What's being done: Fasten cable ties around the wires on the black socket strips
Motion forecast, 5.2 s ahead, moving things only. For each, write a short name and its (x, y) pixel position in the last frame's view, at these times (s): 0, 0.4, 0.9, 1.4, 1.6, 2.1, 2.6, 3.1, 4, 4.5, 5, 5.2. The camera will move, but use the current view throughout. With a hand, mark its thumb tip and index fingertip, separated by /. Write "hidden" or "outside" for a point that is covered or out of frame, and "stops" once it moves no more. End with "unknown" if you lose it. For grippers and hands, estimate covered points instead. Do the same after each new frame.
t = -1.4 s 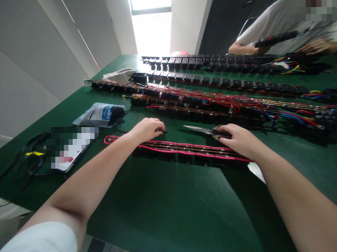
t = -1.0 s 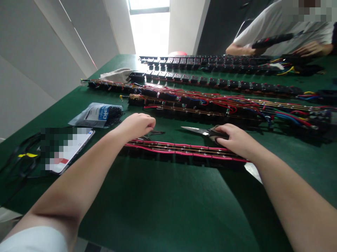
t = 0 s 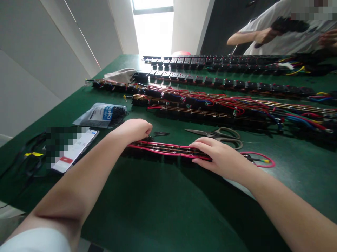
black socket strip with red wire: (189, 154) (193, 159) (198, 160) (198, 160) (199, 160) (205, 161) (209, 164) (214, 164) (209, 165) stops
black cable tie: hidden hidden hidden hidden hidden (179, 138) (187, 146) (196, 145) (192, 149) stops
left hand: (146, 134)/(146, 136) (146, 134)/(145, 137) (147, 134)/(145, 137) (145, 134)/(150, 133) (146, 133)/(152, 132) (176, 141)/(169, 137) (187, 148)/(176, 144) (196, 169)/(190, 153) (184, 166)/(178, 154) (163, 160)/(171, 160) (164, 160)/(169, 165) (163, 161)/(169, 166)
right hand: (193, 159)/(188, 148) (200, 165)/(196, 154) (188, 161)/(183, 151) (188, 161)/(182, 146) (189, 161)/(181, 148) (200, 165)/(191, 155) (188, 147)/(186, 145) (199, 137)/(201, 138) (194, 138)/(196, 140) stops

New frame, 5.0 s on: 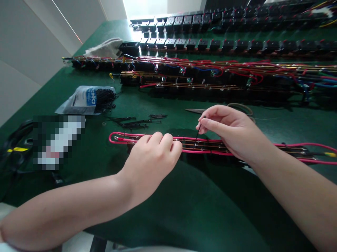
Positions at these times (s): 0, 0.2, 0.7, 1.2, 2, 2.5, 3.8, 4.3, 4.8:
black cable tie: (198, 132) (198, 132) (198, 133) (198, 132) (199, 132) (199, 133) (206, 129) (206, 121) (203, 122)
left hand: (162, 146)/(168, 152) (161, 147)/(168, 153) (158, 151)/(168, 154) (161, 150)/(168, 150) (131, 146)/(143, 145) (114, 146)/(118, 143) (131, 128)/(130, 129) unknown
right hand: (198, 120)/(199, 122) (198, 120)/(199, 122) (198, 120)/(199, 122) (198, 120)/(198, 122) (198, 120)/(199, 122) (199, 118)/(200, 120) (206, 114)/(208, 116) (204, 114)/(206, 116) (201, 115)/(205, 116)

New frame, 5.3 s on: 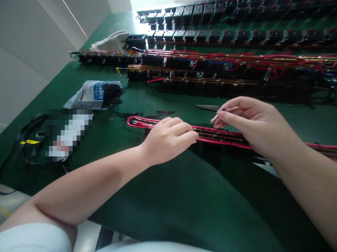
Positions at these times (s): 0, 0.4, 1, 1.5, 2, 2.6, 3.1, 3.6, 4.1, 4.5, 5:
black cable tie: (216, 120) (213, 122) (209, 125) (201, 130) (201, 135) (200, 136) (200, 136) (201, 137) stops
left hand: (196, 139)/(192, 138) (196, 139)/(192, 140) (195, 140)/(197, 128) (192, 139)/(193, 128) (192, 147)/(208, 151) (194, 153)/(201, 156) (198, 151)/(201, 154) (200, 147)/(201, 148) (204, 145)/(200, 146) (203, 142)/(200, 143) (203, 142)/(198, 143)
right hand: (214, 113)/(217, 114) (210, 118)/(213, 118) (206, 125)/(208, 126) (206, 130)/(204, 130) (203, 133)/(203, 135) (202, 134)/(202, 135) (201, 134)/(202, 136) (203, 133)/(202, 135) (204, 138)/(203, 139) stops

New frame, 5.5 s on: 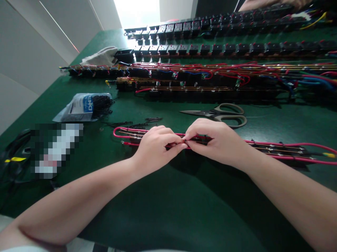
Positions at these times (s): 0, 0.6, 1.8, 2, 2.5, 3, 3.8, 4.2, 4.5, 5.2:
black cable tie: (185, 141) (184, 141) (183, 142) (183, 142) (184, 144) (186, 149) stops
left hand: (186, 144)/(181, 146) (183, 142)/(181, 144) (186, 146)/(180, 144) (185, 146)/(179, 145) (185, 145)/(179, 146) (186, 148)/(183, 150) (186, 154)/(183, 158) (185, 160)/(186, 160) (185, 161)/(183, 162) (183, 157)/(180, 161)
right hand: (186, 142)/(186, 144) (186, 141)/(187, 146) (184, 144)/(184, 148) (184, 144)/(184, 149) (185, 145)/(185, 149) (187, 151)/(180, 148) (186, 149)/(183, 149) (190, 149)/(180, 145) (190, 148)/(179, 143) (188, 148)/(179, 146)

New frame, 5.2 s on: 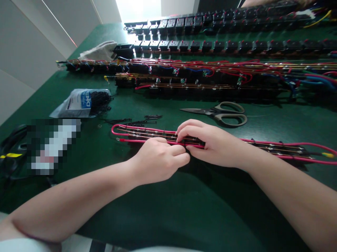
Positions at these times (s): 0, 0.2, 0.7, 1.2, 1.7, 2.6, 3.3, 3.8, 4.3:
left hand: (183, 156)/(180, 159) (186, 157)/(183, 160) (187, 157)/(184, 157) (185, 159)/(185, 159) (183, 156)/(183, 157) (183, 161)/(183, 161) (184, 169)/(179, 173) (193, 183)/(172, 173) (189, 174)/(177, 170)

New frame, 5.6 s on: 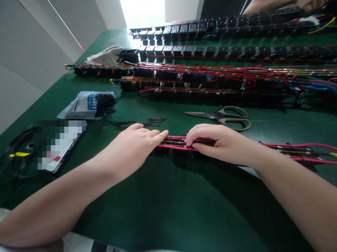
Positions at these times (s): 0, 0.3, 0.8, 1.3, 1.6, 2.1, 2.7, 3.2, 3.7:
left hand: (146, 141)/(168, 131) (150, 144)/(167, 132) (127, 141)/(129, 138) (127, 139)/(126, 140) (130, 142)/(130, 140) (168, 147)/(167, 131) (172, 148)/(165, 138) (177, 152)/(166, 142) (178, 146)/(171, 144)
right hand: (193, 145)/(187, 147) (193, 145)/(187, 147) (193, 145)/(187, 147) (193, 145)/(187, 147) (194, 146)/(187, 147) (194, 148)/(187, 148) (192, 149)/(182, 139) (187, 152)/(183, 142) (184, 155)/(181, 145)

